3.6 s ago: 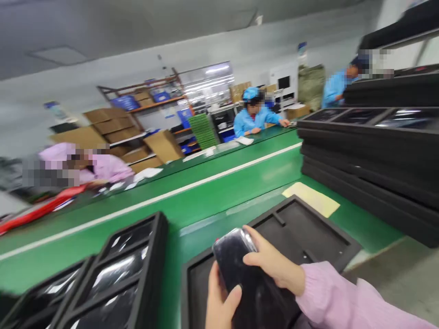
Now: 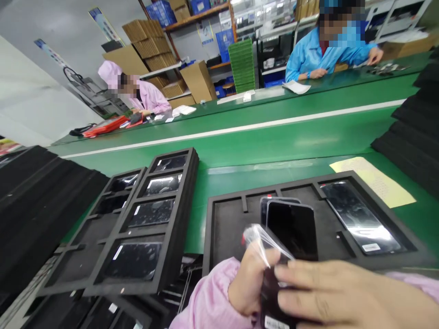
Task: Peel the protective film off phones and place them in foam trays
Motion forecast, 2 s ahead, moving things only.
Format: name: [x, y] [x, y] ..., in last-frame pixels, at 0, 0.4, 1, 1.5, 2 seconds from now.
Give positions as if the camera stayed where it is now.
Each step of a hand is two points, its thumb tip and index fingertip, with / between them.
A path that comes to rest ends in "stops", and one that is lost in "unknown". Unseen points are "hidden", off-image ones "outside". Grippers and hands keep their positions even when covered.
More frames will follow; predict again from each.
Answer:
dark smartphone: [292, 260] [288, 265] [273, 238] [316, 215] [309, 198]
dark smartphone: [269, 233] [267, 253] [251, 225] [257, 237] [302, 261]
left hand: [281, 247]/[284, 250] [278, 238]/[289, 237] [259, 222]/[262, 224] [259, 231]/[264, 225] [309, 276]/[311, 266]
right hand: outside/[296, 328] [292, 222]/[303, 232] [289, 211]/[290, 217] [316, 197]/[326, 207] [301, 206]/[297, 213]

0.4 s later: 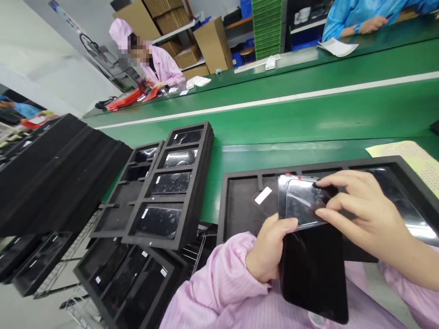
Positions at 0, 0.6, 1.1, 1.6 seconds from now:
dark smartphone: [313, 249] [295, 219] [346, 202] [351, 181]
dark smartphone: [287, 233] [270, 204] [276, 216] [330, 248]
left hand: [302, 220]/[314, 221] [279, 202]/[282, 204] [279, 211]/[284, 205] [335, 262]/[336, 252]
right hand: [322, 206]/[333, 218] [316, 195]/[315, 201] [351, 183]/[359, 195] [339, 190]/[330, 197]

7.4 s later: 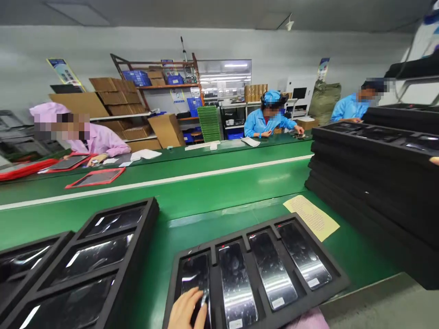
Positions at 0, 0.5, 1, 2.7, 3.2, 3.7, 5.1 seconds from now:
dark smartphone: hidden [191, 301] [198, 296] hidden hidden [204, 279] [204, 279]

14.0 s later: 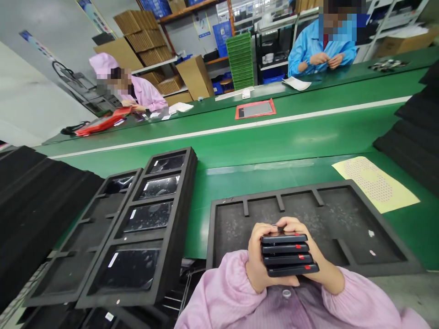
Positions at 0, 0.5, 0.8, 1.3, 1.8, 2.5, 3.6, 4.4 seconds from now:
dark smartphone: [284, 239] [284, 242] [277, 217] [286, 237] [282, 240] [279, 234] stops
dark smartphone: [285, 249] [286, 252] [279, 224] [281, 237] [278, 241] [275, 235] stops
dark smartphone: [288, 260] [288, 264] [280, 233] [277, 238] [274, 241] [271, 236] [269, 235] [270, 238]
dark smartphone: [292, 270] [292, 274] [283, 241] [273, 239] [269, 243] [267, 237] [265, 236] [266, 239]
left hand: [299, 298]/[273, 229] [301, 303]/[270, 230] [286, 250]/[264, 212] [267, 205]/[261, 199] [271, 197]/[274, 195] [263, 191]/[275, 199] stops
right hand: [283, 255]/[284, 234] [279, 257]/[280, 233] [277, 239]/[274, 222] [277, 238]/[279, 211] [278, 235]/[276, 219] [277, 240]/[275, 216] [273, 208]/[280, 215] [274, 212]/[282, 219]

